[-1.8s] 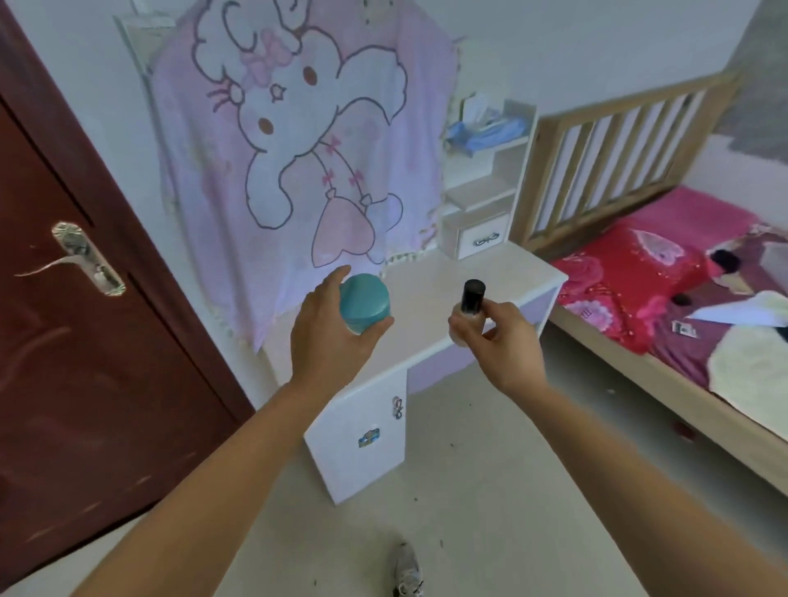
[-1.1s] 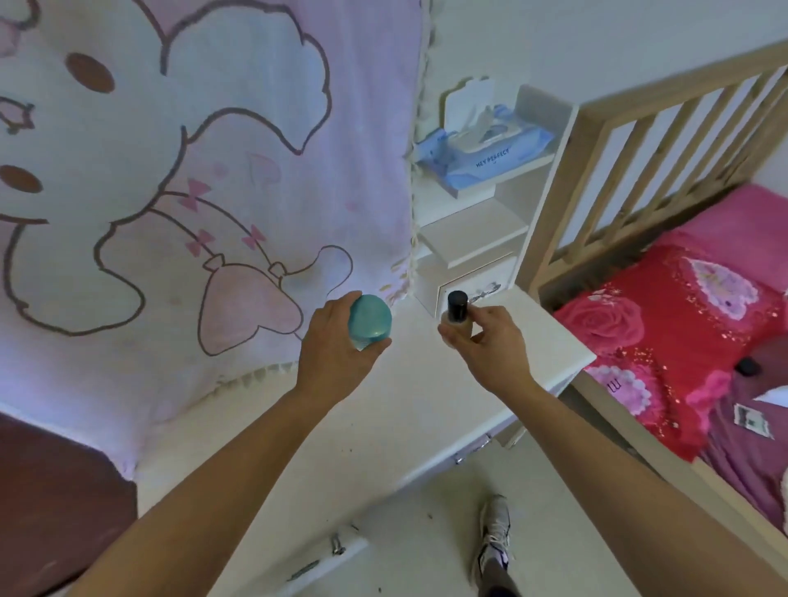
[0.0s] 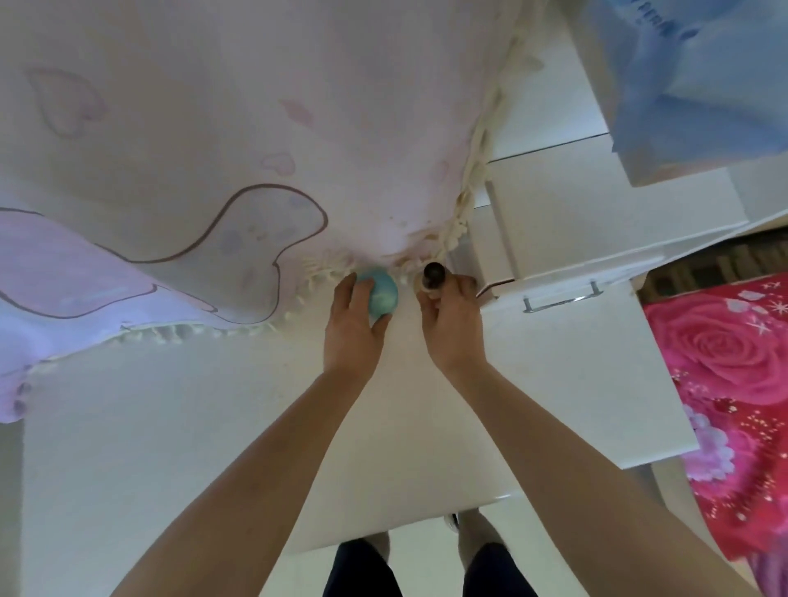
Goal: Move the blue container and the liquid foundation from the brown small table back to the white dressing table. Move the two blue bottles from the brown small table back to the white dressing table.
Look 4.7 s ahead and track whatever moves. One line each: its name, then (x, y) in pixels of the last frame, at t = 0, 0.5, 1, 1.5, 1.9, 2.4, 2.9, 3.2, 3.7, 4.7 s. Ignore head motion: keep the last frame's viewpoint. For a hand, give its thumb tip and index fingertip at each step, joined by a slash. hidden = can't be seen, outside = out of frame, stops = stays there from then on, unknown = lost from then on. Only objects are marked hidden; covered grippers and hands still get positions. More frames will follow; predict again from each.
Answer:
left hand: (386, 318)/(370, 283) (282, 401)/(263, 358) unknown
right hand: (424, 299)/(437, 278) (392, 352)/(394, 321) unknown

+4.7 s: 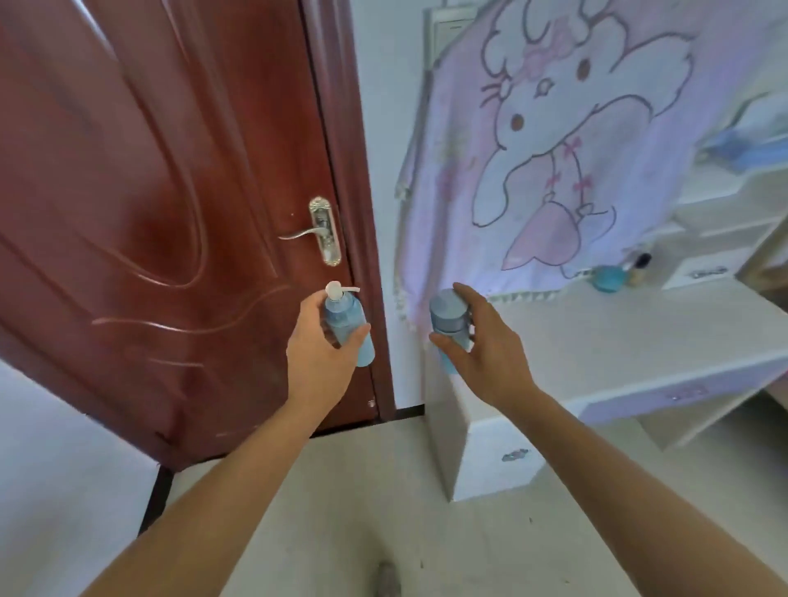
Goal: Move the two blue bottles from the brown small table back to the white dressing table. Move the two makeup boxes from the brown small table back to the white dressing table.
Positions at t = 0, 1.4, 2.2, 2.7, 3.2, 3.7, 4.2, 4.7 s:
blue pump bottle: (348, 325) (564, 277) (569, 284) stops
blue bottle with round cap: (451, 327) (611, 265) (601, 274) stops
left hand: (367, 327)/(336, 295) (585, 275)/(575, 258) (575, 257)/(555, 248) (496, 296)/(452, 286) outside unknown
right hand: (436, 333)/(458, 287) (615, 256)/(621, 243) (623, 237)/(620, 222) (513, 268)/(491, 242) outside/(152, 583) outside unknown

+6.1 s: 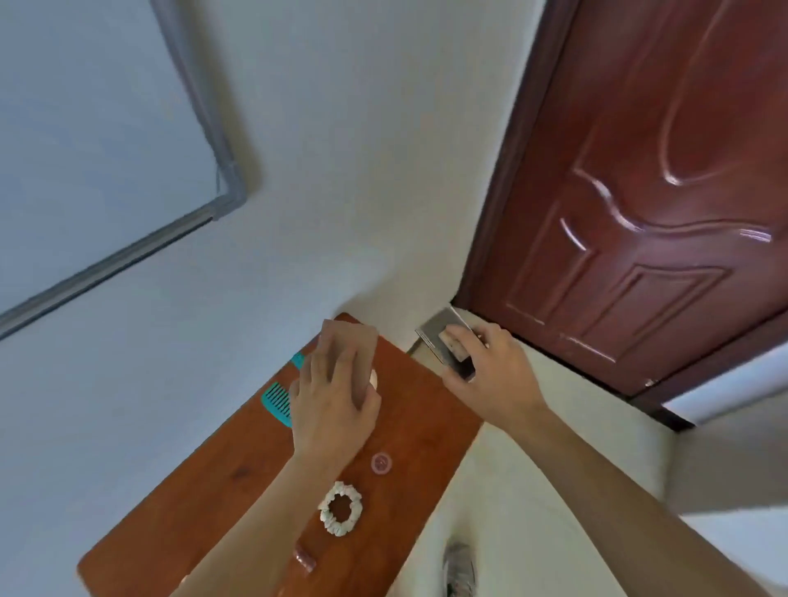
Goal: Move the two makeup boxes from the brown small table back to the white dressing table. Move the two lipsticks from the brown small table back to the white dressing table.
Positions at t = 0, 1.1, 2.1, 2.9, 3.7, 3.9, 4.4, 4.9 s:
pinkish-brown makeup palette: (348, 357) outside outside outside outside stops
dark gray makeup box: (447, 340) outside outside outside stops
left hand: (372, 382)/(353, 347) outside outside outside outside outside outside outside
right hand: (446, 368)/(451, 332) outside outside outside outside outside outside outside/(773, 518)

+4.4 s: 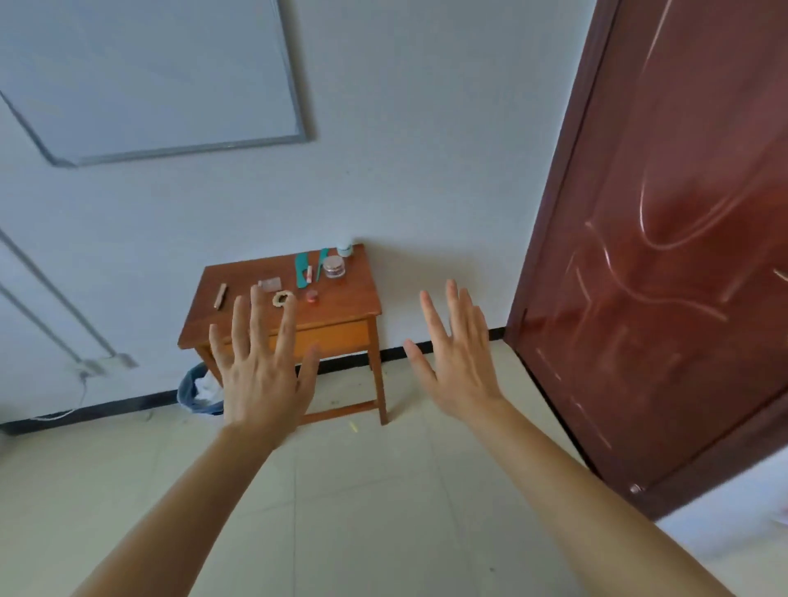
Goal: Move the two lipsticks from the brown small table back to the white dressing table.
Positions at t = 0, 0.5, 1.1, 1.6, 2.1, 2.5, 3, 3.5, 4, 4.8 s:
slim gold lipstick tube: (220, 295) (220, 295) (220, 295) (220, 295) (222, 273) (266, 198) (398, 154) (569, 313) outside outside
dark red lip gloss with silver cap: hidden (254, 288) (254, 288) (254, 288) (253, 260) (315, 197) (462, 185) (684, 449) outside outside
left hand: (314, 343)/(287, 297) (256, 287)/(236, 261) (228, 261)/(213, 244) (218, 281)/(210, 269) (217, 278)/(215, 259) (263, 207)/(260, 186) (391, 170)/(398, 149) (541, 326)/(573, 304) outside outside
right hand: (410, 338)/(430, 292) (315, 280)/(327, 245) (267, 246)/(269, 222) (241, 275)/(246, 262) (249, 273)/(250, 254) (310, 210)/(311, 200) (439, 204)/(446, 188) (597, 460)/(623, 430) outside outside

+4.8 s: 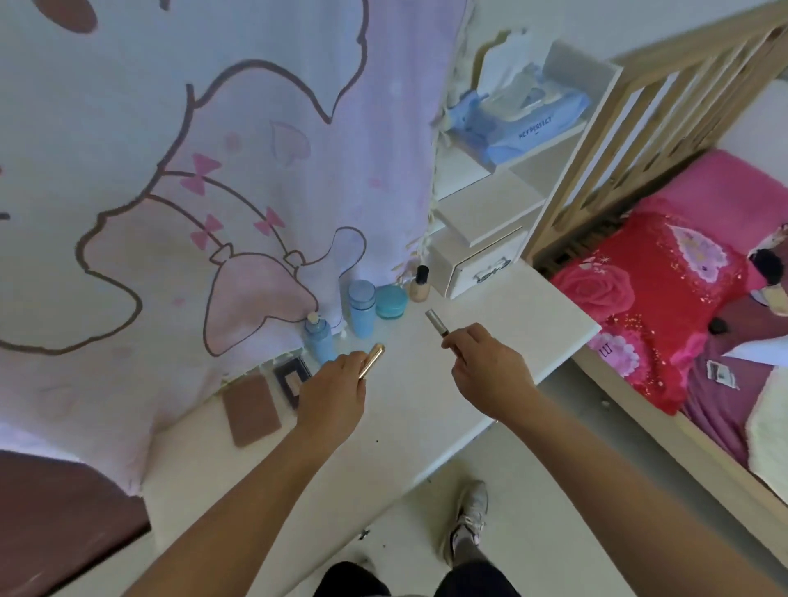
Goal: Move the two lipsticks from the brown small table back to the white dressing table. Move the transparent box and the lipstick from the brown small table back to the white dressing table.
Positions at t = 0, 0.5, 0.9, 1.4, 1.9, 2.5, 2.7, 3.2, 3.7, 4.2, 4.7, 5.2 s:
slim gold lipstick tube: (369, 361) (368, 367) (354, 370) stops
dark red lip gloss with silver cap: (441, 329) (398, 340) (397, 341) hidden hidden hidden hidden hidden hidden hidden hidden hidden
left hand: (363, 376)/(362, 362) (358, 384)/(362, 371) (369, 390)/(355, 363) (286, 369)/(253, 352) unknown
right hand: (461, 363)/(447, 347) (424, 335)/(407, 336) (425, 352)/(401, 337) (344, 299)/(336, 297) outside unknown

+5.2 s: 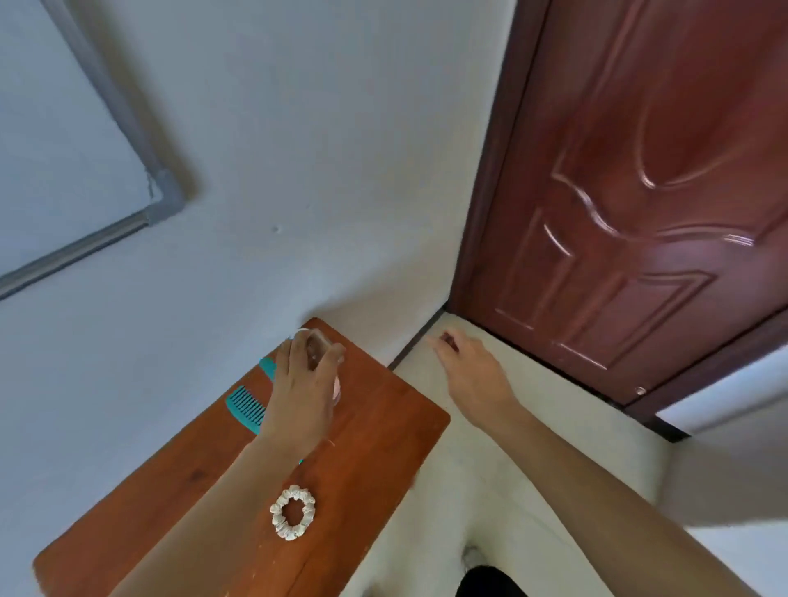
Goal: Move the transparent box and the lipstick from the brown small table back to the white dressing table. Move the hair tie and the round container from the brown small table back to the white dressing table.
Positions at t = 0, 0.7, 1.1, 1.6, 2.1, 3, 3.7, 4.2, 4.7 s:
small transparent square box: (316, 347) outside outside outside outside outside outside hidden hidden
small round pink lip pot: (448, 341) outside outside outside outside outside outside hidden hidden
left hand: (324, 403)/(339, 353) outside outside outside outside outside outside outside outside
right hand: (456, 368)/(431, 337) outside outside outside outside outside outside outside outside

